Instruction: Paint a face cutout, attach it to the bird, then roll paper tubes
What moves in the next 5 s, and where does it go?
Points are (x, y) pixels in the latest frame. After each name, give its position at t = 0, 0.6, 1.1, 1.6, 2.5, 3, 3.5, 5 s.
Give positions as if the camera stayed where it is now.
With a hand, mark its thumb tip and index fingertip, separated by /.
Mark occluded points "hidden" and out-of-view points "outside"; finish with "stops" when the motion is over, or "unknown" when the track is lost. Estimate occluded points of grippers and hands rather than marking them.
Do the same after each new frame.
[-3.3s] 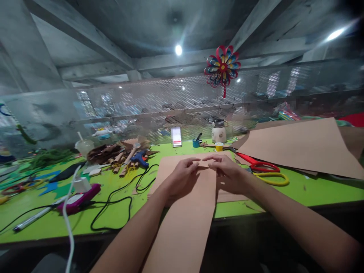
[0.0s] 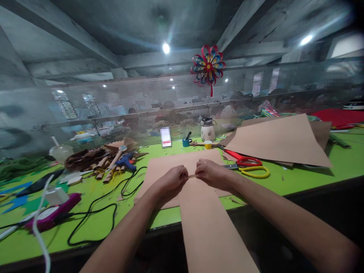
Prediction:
long tan paper strip: (209, 224) (208, 226) (210, 232) (210, 231) (214, 224) (210, 218) (199, 221) (215, 222)
left hand: (184, 178)/(188, 180) (187, 179)/(186, 182) (188, 181)/(186, 185) (189, 184)/(191, 188) (192, 178)/(188, 184) (191, 172)/(188, 178) (189, 176)/(184, 182) (187, 177)/(186, 183)
right hand: (197, 175)/(198, 179) (199, 177)/(199, 181) (202, 177)/(203, 181) (203, 180)/(203, 183) (202, 178)/(202, 181) (197, 170)/(198, 173) (196, 176)/(196, 178) (199, 170)/(208, 173)

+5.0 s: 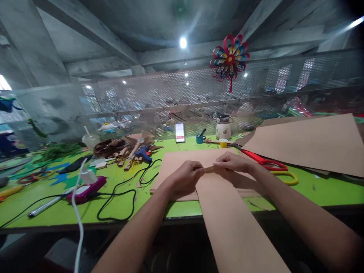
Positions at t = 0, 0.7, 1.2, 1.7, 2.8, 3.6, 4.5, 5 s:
long tan paper strip: (230, 221) (227, 219) (224, 206) (217, 196) (224, 211) (215, 218) (214, 216) (227, 203)
left hand: (203, 172)/(201, 178) (200, 173)/(201, 176) (198, 178)/(202, 179) (196, 176)/(200, 179) (203, 179)/(205, 181) (206, 175)/(204, 177) (207, 171)/(201, 176) (208, 164)/(209, 167)
right hand: (215, 166)/(224, 171) (213, 167)/(217, 171) (217, 170)/(218, 174) (215, 170)/(221, 177) (214, 170)/(219, 176) (207, 175)/(208, 177) (211, 171)/(211, 175) (214, 167)/(207, 162)

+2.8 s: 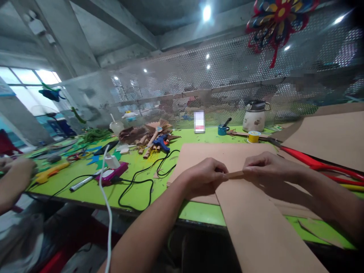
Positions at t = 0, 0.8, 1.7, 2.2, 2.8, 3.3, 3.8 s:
long tan paper strip: (256, 225) (242, 228) (243, 231) (266, 222) (251, 222) (238, 223) (226, 223)
left hand: (228, 179)/(229, 181) (231, 174)/(228, 175) (236, 172)/(226, 176) (239, 164)/(238, 167) (228, 154)/(226, 161) (234, 175)/(224, 179) (221, 170)/(216, 174)
right hand: (245, 171)/(250, 178) (233, 174)/(233, 177) (240, 172)/(240, 176) (248, 169)/(237, 160) (243, 173)/(244, 176) (236, 176)/(238, 181) (234, 173)/(234, 174)

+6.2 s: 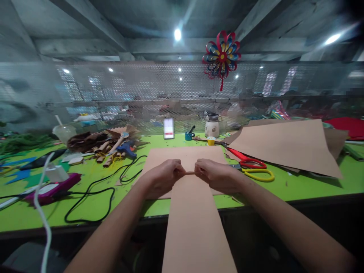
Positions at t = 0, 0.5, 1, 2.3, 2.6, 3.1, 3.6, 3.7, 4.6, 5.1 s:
long tan paper strip: (194, 222) (194, 223) (189, 220) (183, 220) (185, 220) (188, 219) (183, 217) (184, 217) (190, 216) (191, 216)
right hand: (203, 176)/(202, 176) (202, 176)/(201, 178) (196, 172)/(196, 176) (195, 171)/(199, 175) (195, 173)/(204, 176) (193, 172)/(196, 176) (195, 169)/(201, 174) (195, 169)/(200, 173) (193, 168)/(198, 171) (189, 170)/(196, 176)

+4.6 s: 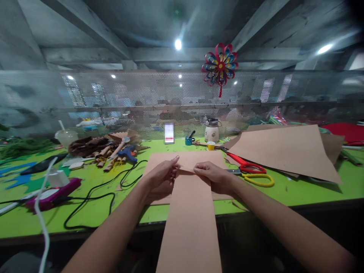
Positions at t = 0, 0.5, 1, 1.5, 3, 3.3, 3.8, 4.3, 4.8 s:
long tan paper strip: (191, 221) (192, 221) (192, 222) (170, 215) (197, 226) (197, 227) (198, 229) stops
left hand: (180, 158)/(180, 172) (192, 172)/(187, 179) (190, 173)/(185, 178) (176, 160)/(168, 167) (192, 176)/(190, 178) (189, 176)/(188, 178) (188, 178)/(187, 179) (188, 178)/(187, 180) (182, 180)/(186, 183)

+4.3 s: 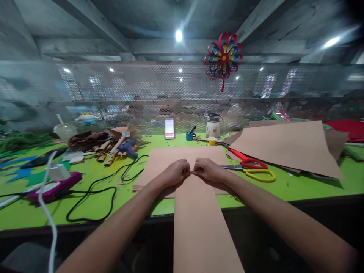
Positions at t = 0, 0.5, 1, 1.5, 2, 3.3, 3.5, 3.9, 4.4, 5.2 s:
long tan paper strip: (200, 222) (199, 223) (201, 227) (202, 227) (204, 225) (201, 220) (190, 219) (182, 223) (189, 223) (195, 225)
left hand: (189, 173)/(188, 175) (183, 175)/(187, 178) (187, 176)/(188, 180) (186, 178)/(189, 178) (187, 169)/(186, 178) (188, 175)/(183, 178) (184, 172)/(180, 175) (182, 172)/(178, 176) (187, 174)/(183, 179) (192, 176)/(188, 179)
right hand: (195, 173)/(197, 175) (200, 173)/(199, 175) (202, 175)/(203, 179) (203, 177)/(203, 179) (204, 177)/(204, 179) (199, 180)/(198, 174) (191, 169)/(194, 174) (191, 172)/(196, 177) (189, 175)/(190, 179) (189, 174)/(197, 178)

